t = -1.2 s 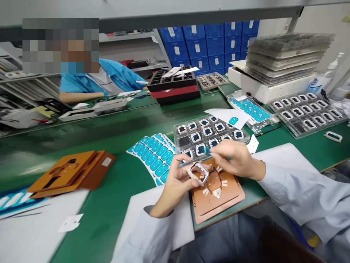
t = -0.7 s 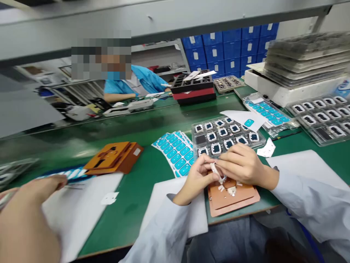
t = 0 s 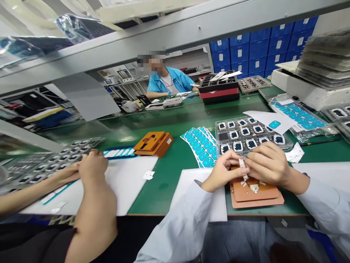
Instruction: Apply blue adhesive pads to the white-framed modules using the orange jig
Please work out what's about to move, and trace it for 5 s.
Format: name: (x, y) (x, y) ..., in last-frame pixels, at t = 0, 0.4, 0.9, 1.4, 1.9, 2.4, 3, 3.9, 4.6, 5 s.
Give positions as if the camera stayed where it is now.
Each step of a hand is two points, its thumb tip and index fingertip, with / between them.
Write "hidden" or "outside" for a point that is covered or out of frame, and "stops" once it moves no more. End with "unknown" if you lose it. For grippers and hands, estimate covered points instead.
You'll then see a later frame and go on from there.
white module frame: (243, 168) (235, 160) (237, 160) (235, 154) (229, 159) (227, 158) (226, 158) (227, 160) (227, 160) (187, 179)
small blue adhesive film: hidden hidden (277, 140) (282, 134) (240, 155) (245, 154) (244, 160) (244, 160) (244, 159) (208, 174)
left hand: (250, 172)/(238, 163) (236, 163)/(229, 154) (236, 166)/(228, 155) (232, 157)/(229, 149) (244, 165)/(231, 159) (242, 160)/(228, 158) (242, 160)/(226, 158) (243, 162)/(228, 160) (241, 161)/(228, 159) (206, 175)/(189, 174)
right hand: (244, 164)/(247, 168) (264, 145)/(262, 152) (279, 136)/(278, 141) (284, 128)/(282, 134) (246, 160)/(240, 157) (247, 161)/(241, 154) (251, 158)/(243, 160) (247, 166)/(243, 159) (248, 161)/(244, 159) (255, 154)/(252, 150)

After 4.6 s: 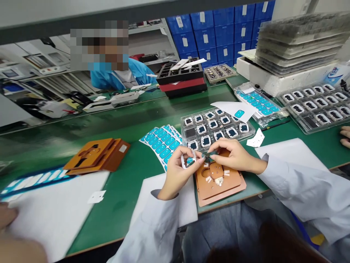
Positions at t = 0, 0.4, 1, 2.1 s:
white module frame: (188, 161) (130, 198) outside outside
small blue adhesive film: (207, 156) (162, 183) hidden hidden
left hand: (204, 158)/(190, 159) (159, 186)/(135, 190) outside outside
right hand: (212, 156)/(208, 155) (218, 148)/(216, 144) (224, 150)/(217, 160) (240, 115)/(237, 110)

